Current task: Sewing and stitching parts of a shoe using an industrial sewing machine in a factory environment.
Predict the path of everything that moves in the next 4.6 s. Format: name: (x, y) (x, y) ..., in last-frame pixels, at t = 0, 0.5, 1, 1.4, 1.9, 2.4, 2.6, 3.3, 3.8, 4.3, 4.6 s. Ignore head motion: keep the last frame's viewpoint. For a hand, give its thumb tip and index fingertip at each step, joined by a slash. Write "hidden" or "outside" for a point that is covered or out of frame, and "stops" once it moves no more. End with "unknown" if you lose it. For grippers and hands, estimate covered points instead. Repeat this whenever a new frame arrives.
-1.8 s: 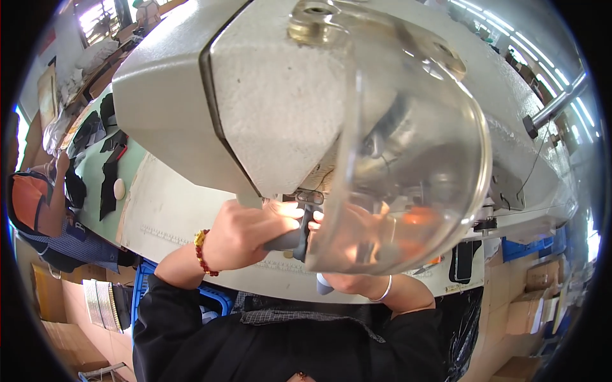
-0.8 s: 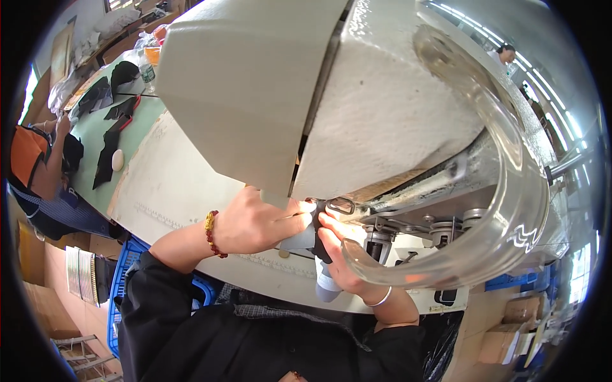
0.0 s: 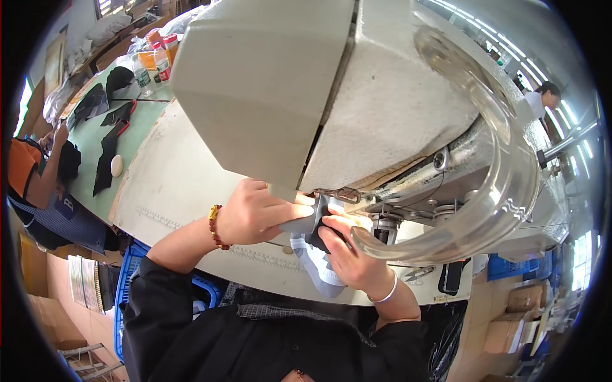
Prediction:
grey and black boot upper: (314, 246) (312, 248) (311, 232) (313, 224) (314, 227) (313, 229) (313, 230) (314, 227) (318, 224) (316, 217) (319, 216)
left hand: (286, 216)/(308, 211) (292, 226)/(305, 219) (295, 221)/(305, 215) (291, 220)/(304, 216) (287, 216)/(305, 220) (281, 217)/(301, 213) (288, 224)/(302, 219) (288, 230)/(293, 224) (290, 226)/(295, 221) (303, 219)/(312, 205) (293, 221)/(308, 212)
right hand: (336, 246)/(326, 231) (329, 257)/(323, 237) (312, 257)/(320, 230) (329, 256)/(336, 227) (321, 265)/(328, 224) (341, 245)/(324, 216) (363, 222)/(322, 215) (335, 231)/(324, 217) (346, 219)/(332, 206) (339, 225)/(328, 217) (330, 235)/(327, 229)

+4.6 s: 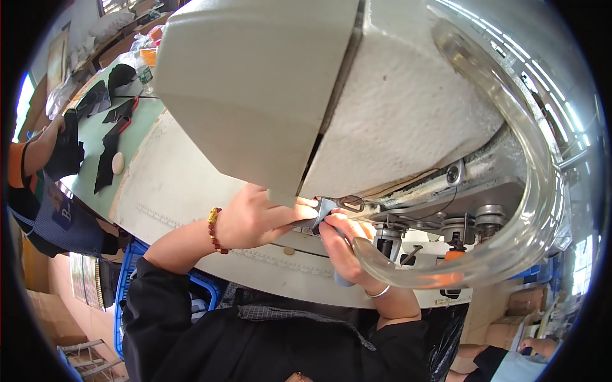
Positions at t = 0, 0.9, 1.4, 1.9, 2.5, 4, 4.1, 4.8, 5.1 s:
grey and black boot upper: (321, 218) (324, 215) (326, 214) (323, 216) (327, 228) (338, 229) (336, 232) (320, 245) (326, 245)
left hand: (295, 223)/(310, 214) (292, 222)/(305, 216) (295, 226)/(307, 218) (295, 223)/(306, 217) (293, 225)/(296, 226) (296, 217)/(299, 212) (297, 218)/(298, 212) (304, 212)/(309, 206) (308, 213)/(307, 210)
right hand: (332, 237)/(329, 231) (319, 238)/(325, 237) (316, 231)/(324, 232) (322, 236)/(328, 223) (343, 247)/(351, 229) (349, 248)/(356, 226) (348, 245)/(354, 223) (345, 236)/(349, 214) (356, 220)/(356, 208)

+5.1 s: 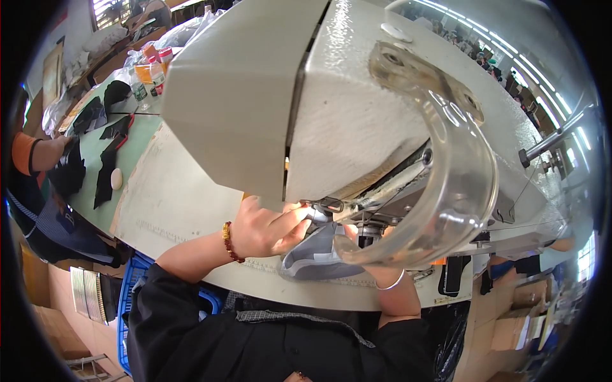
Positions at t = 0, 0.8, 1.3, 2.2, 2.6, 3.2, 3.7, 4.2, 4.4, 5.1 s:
grey and black boot upper: (320, 250) (339, 247) (347, 266) (346, 274) (345, 282) (339, 279) (339, 279) (343, 277) (343, 273) (342, 260)
right hand: (349, 226)/(348, 214) (376, 206)/(371, 200) (348, 286)/(344, 280) (361, 254)/(370, 253) (357, 273)/(364, 273) (349, 287)/(355, 288) (353, 277)/(358, 280) (360, 282)/(369, 268) (360, 300)/(354, 282) (330, 300)/(327, 282)

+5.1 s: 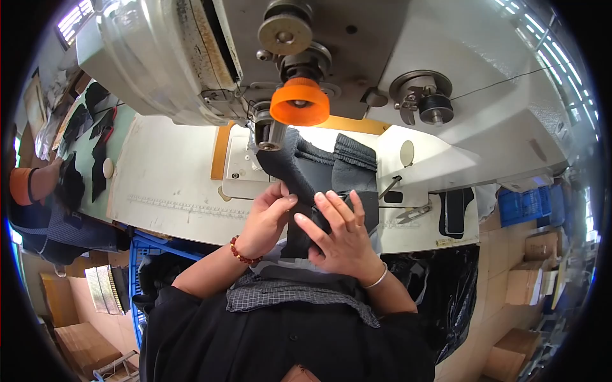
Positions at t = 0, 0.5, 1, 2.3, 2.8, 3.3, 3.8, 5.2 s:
grey and black boot upper: (316, 196) (335, 215) (366, 202) (364, 200) (356, 197) (340, 186) (329, 189) (335, 213)
orange tension knob: (300, 103) (300, 103) (300, 103) (300, 103) (300, 103) (300, 103) hidden (381, 114)
left hand: (292, 194)/(292, 196) (325, 208)/(336, 200) (343, 247)/(362, 227) (341, 263)/(360, 240) (339, 254)/(354, 230) (337, 240)/(343, 200) (332, 238)/(337, 198) (314, 205)/(313, 200)
right hand: (311, 243)/(299, 220) (354, 216)/(358, 207) (402, 194)/(388, 183) (396, 198)/(379, 187) (386, 197)/(368, 187) (371, 200)/(350, 185) (367, 195)/(346, 186) (316, 108)/(347, 86)

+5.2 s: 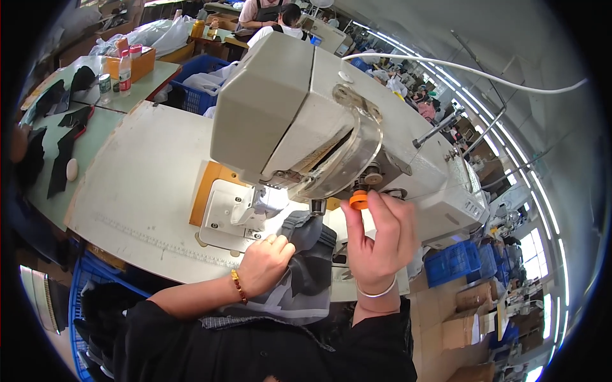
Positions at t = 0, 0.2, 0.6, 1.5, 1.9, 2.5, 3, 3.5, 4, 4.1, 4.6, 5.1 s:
grey and black boot upper: (304, 265) (302, 270) (298, 271) (297, 265) (298, 260) (292, 258) (290, 249) stops
orange tension knob: (360, 201) (362, 199) (354, 188) stops
left hand: (284, 259)/(285, 255) (284, 261)/(285, 258) (266, 266)/(269, 262) (280, 291)/(293, 271) (275, 290)/(293, 272) (266, 256)/(286, 229) (253, 329)/(260, 322) (296, 356)/(297, 353) (271, 337)/(266, 334) (244, 336)/(238, 333) (258, 354)/(261, 346) (266, 321)/(267, 316)
right hand: (343, 196)/(368, 192) (335, 192)/(373, 203) (372, 242)/(378, 245) (294, 263)/(294, 263) (294, 257)/(292, 264) (309, 293)/(310, 285) (300, 359)/(286, 357) (313, 353)/(312, 347) (302, 362)/(295, 354) (302, 364)/(290, 354) (293, 374)/(273, 365) (267, 343)/(263, 344)

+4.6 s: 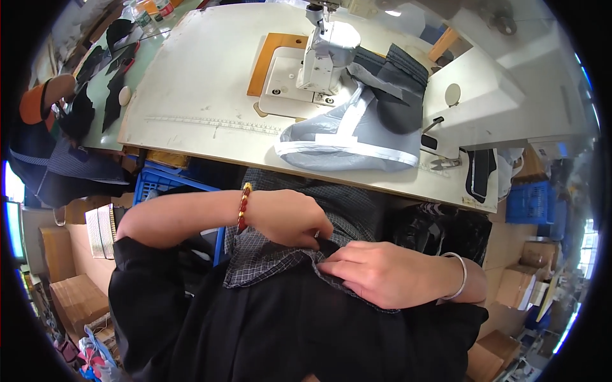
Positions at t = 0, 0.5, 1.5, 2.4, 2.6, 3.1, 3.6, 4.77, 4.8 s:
left hand: (312, 252)/(318, 242) (330, 208)/(332, 202) (344, 217)/(339, 210) (346, 200)/(340, 195) (348, 196)/(344, 191) (338, 200)/(328, 194) (323, 68)/(324, 62) (306, 62)/(305, 60) (306, 62)/(306, 60)
right hand: (345, 286)/(324, 270) (330, 241)/(325, 241) (324, 235)/(320, 233) (335, 232)/(334, 232) (334, 227)/(331, 227) (342, 231)/(347, 235) (374, 72)/(385, 70) (373, 74)/(370, 62) (372, 73)/(368, 61)

